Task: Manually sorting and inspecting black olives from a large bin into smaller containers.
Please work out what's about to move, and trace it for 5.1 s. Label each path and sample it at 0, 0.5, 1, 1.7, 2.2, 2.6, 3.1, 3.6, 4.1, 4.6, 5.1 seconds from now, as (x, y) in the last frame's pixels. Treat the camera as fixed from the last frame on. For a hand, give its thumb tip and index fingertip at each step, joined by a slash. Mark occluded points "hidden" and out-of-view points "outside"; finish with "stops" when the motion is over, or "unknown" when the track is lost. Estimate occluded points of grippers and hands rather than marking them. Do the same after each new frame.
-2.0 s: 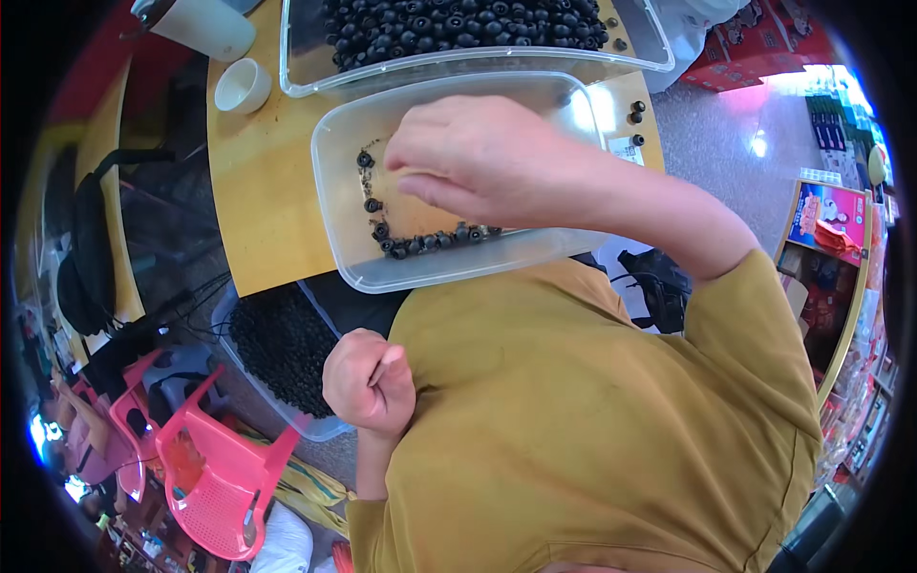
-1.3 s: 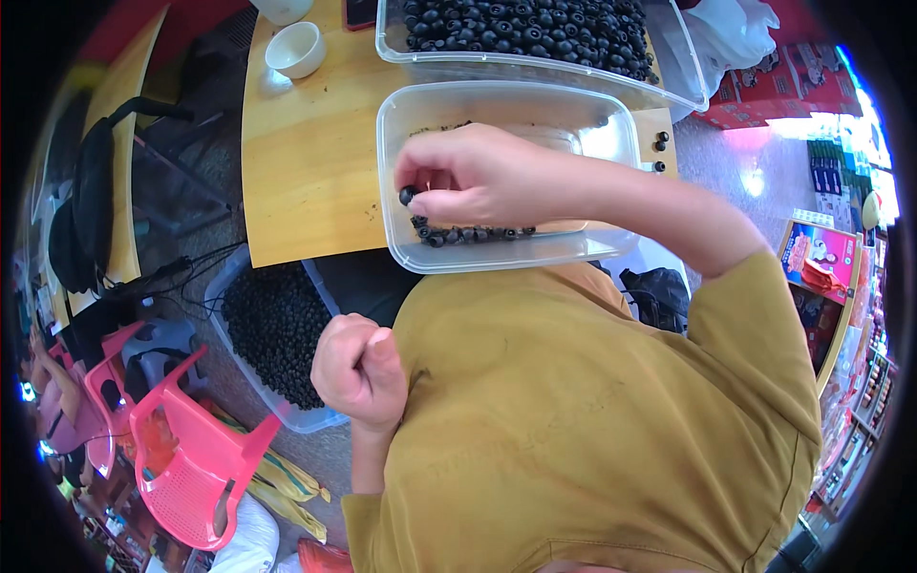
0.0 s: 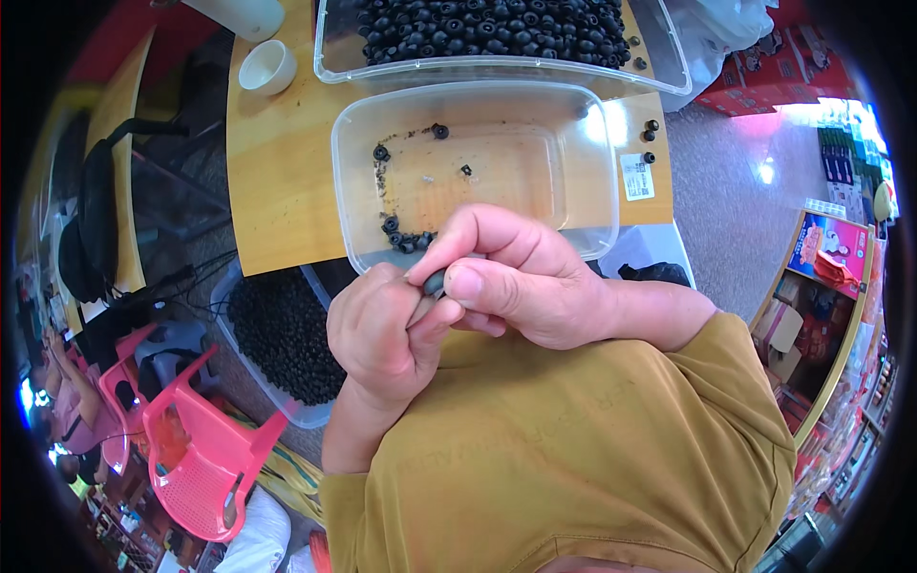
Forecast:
small metal knife: (420, 309) (400, 310) (445, 314) (427, 316) (376, 350) (344, 341) (326, 342) (347, 337) (372, 346) (395, 329) (422, 325)
black olive: (441, 132) (441, 132) (441, 132) (441, 132) (441, 132) (427, 167) (410, 211) (395, 253) (411, 315) (418, 317) (432, 300)
left hand: (471, 293)/(416, 304) (470, 316)/(405, 301) (478, 309)/(426, 315) (479, 316)/(422, 303) (408, 305)/(392, 322) (359, 316)/(362, 331) (346, 323)/(352, 335) (371, 311)/(368, 324) (413, 337)/(395, 322) (450, 335)/(416, 308) (462, 314)/(430, 311)
right hand: (462, 269)/(417, 281) (448, 248)/(401, 288) (446, 257)/(410, 286) (447, 250)/(416, 296) outside (440, 136)/(432, 128) (448, 150)/(440, 139) (406, 243)/(390, 252) (427, 312)/(398, 296) (435, 312)/(415, 298) (453, 296)/(431, 284)

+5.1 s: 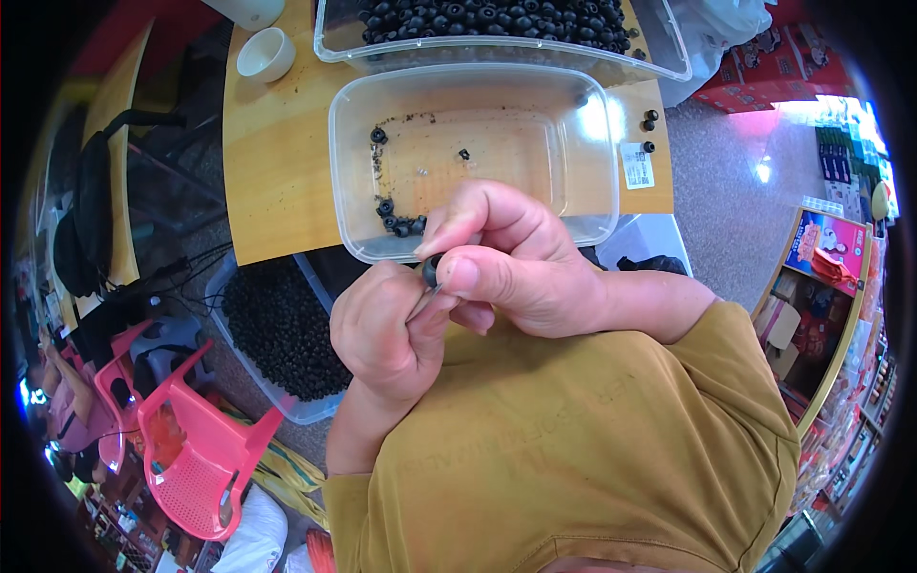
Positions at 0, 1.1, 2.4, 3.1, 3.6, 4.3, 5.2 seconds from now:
small metal knife: (421, 304) (449, 287) (400, 317) (372, 312) (364, 276) (378, 289) (411, 314)
black olive: (378, 135) (378, 135) hidden (370, 157) (406, 241) (395, 278) (415, 277)
left hand: (464, 292)/(430, 290) (473, 273)/(431, 280) (432, 295)/(408, 315) (397, 291)/(385, 310) (387, 274)/(385, 280) (423, 294)/(394, 262) (450, 296)/(416, 303)
right hand: (455, 269)/(433, 257) (441, 231)/(434, 253) (389, 157)/(403, 140) (378, 156)/(387, 153) (414, 211)/(387, 238) (406, 260)/(382, 277) (424, 240)/(399, 270)

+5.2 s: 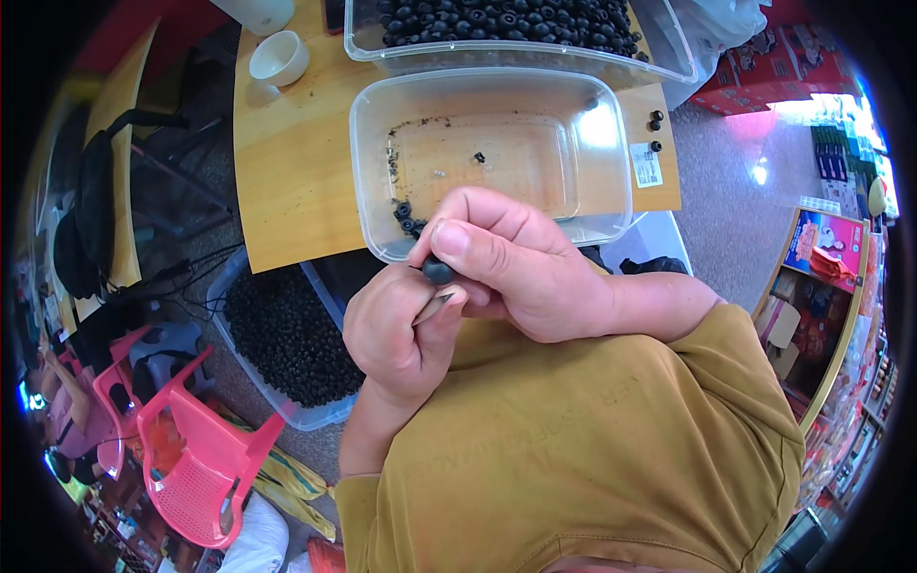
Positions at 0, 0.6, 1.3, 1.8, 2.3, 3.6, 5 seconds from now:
small metal knife: (431, 308) (423, 302) (427, 322) (424, 324) (380, 300) (402, 293) (424, 318)
black olive: (438, 268) (446, 282) (445, 295) (441, 297) (436, 302) (428, 284) (438, 286)
left hand: (472, 288)/(435, 297) (475, 294)/(430, 292) (477, 302)/(433, 311) (466, 305)/(428, 311) (406, 306)/(418, 314) (431, 302)/(425, 275) (447, 311)/(440, 298)
right hand: (449, 230)/(422, 261) (452, 236)/(431, 272) (454, 250)/(437, 287) (451, 251)/(433, 289) (447, 265)/(417, 288) (452, 281)/(413, 277) (459, 284)/(415, 277)

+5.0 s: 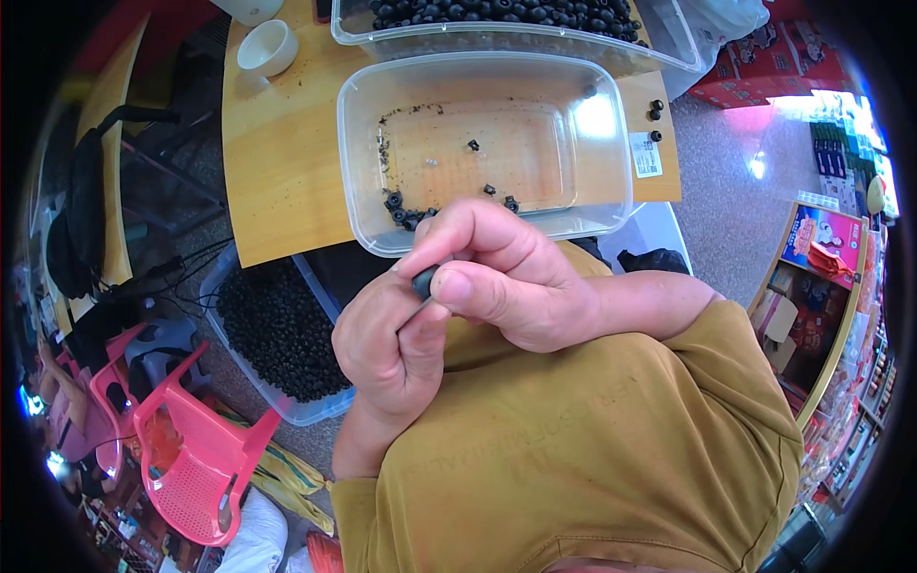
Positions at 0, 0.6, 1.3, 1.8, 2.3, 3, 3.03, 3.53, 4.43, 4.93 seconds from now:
small metal knife: (414, 315) (379, 336) (391, 313) (426, 329) (264, 348) (288, 342) (289, 341) (307, 273) (373, 222) (317, 270)
black olive: (427, 282) (423, 299) (417, 299) (440, 302) hidden hidden hidden hidden hidden hidden
left hand: (438, 308)/(432, 293) (409, 337)/(405, 327) (434, 323)/(415, 282) (458, 324)/(444, 307) (275, 349)/(320, 354) (301, 335)/(332, 347) (302, 333)/(333, 347) (321, 268)/(341, 274) (390, 226)/(395, 230) (327, 273)/(346, 278)
right hand: (450, 279)/(403, 271) (454, 265)/(396, 287) (434, 289)/(397, 286) (466, 301)/(419, 291) (571, 31)/(564, 12) (452, 90)/(441, 64) (438, 115)/(429, 90) (453, 211)/(454, 185) (416, 217)/(399, 202) (383, 234)/(363, 208)

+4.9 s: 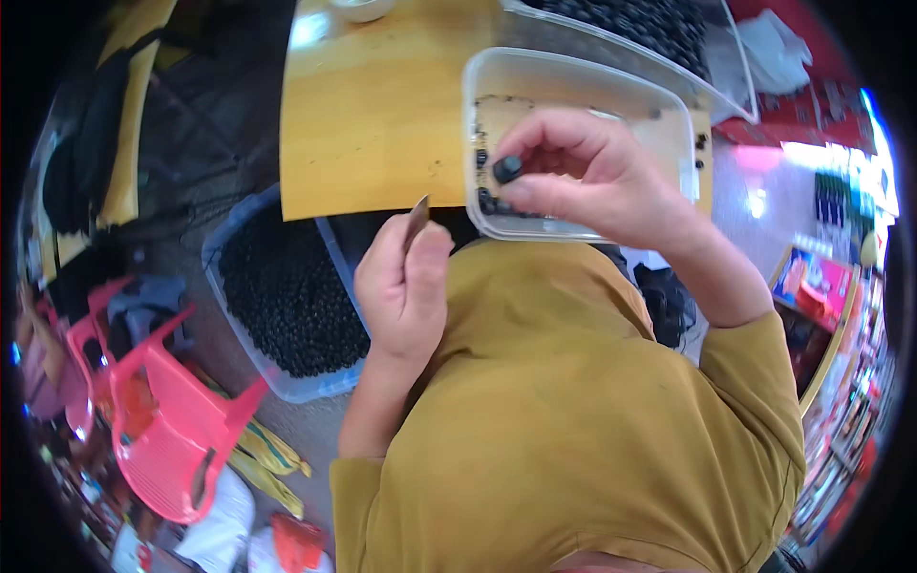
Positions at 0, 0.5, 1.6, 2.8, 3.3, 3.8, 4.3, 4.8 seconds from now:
small metal knife: (415, 225) (516, 258) (606, 249) (621, 236) (600, 244) (474, 276) (436, 287) (503, 285)
black olive: (507, 169) (589, 262) (656, 225) (664, 203) (658, 213) hidden hidden hidden
left hand: (435, 229)/(441, 239) (571, 280)/(533, 244) (648, 252)/(595, 241) (639, 235)/(600, 226) (629, 238)/(579, 241) (512, 240)/(481, 268) (467, 259)/(446, 277) (544, 252)/(511, 276)
right hand: (515, 200)/(495, 170) (602, 293)/(582, 262) (668, 195)/(650, 222) (675, 175)/(661, 201) (665, 182)/(653, 206) (698, 67)/(706, 43) (561, 210)/(550, 198) (623, 188)/(584, 197)

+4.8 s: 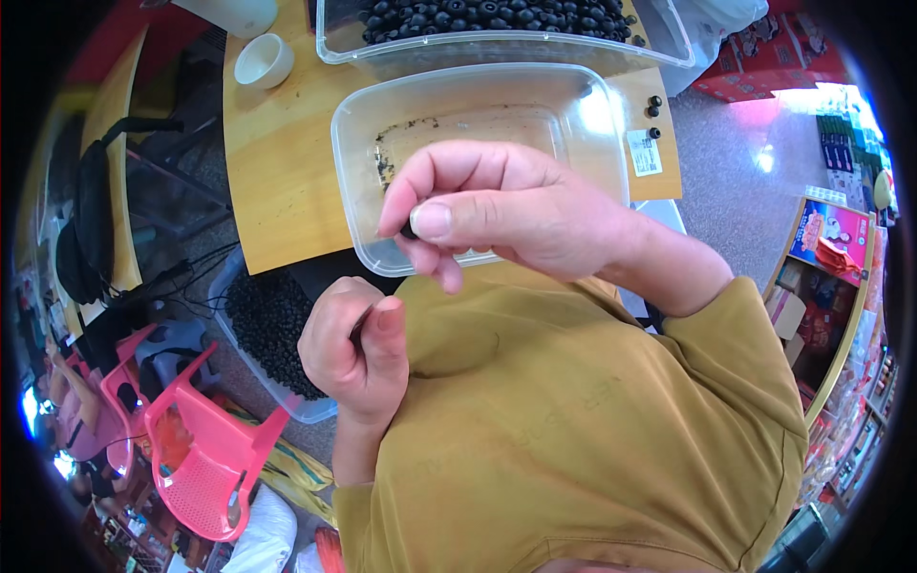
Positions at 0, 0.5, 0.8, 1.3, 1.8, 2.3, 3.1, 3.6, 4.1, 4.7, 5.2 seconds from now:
small metal knife: (361, 327) (373, 314) (352, 312) (355, 309) (348, 310) (354, 314) (374, 303) (428, 313) (425, 304) (412, 326) hidden
small black olive piece: (410, 228) (431, 240) (458, 171) (484, 111) stops
black olive: hidden hidden hidden hidden hidden (429, 233) (411, 277) (427, 280) (433, 277) (443, 285) (441, 279)
left hand: (392, 292)/(379, 315) (411, 286)/(394, 306) (384, 291)/(380, 313) (379, 290)/(379, 309) (367, 291)/(370, 308) (381, 292)/(378, 310) (438, 296)/(395, 294) (471, 290)/(413, 309) (472, 287)/(417, 304) (470, 304)/(422, 318) (373, 285)/(396, 291)
right hand: (421, 221)/(393, 239) (454, 222)/(413, 246) (480, 159)/(477, 149) (471, 223)/(467, 214) (466, 219)/(456, 216) (436, 226)/(426, 231) (429, 258)/(393, 270) (439, 250)/(411, 273) (449, 254)/(423, 278) (458, 249)/(430, 278) (450, 254)/(431, 279)

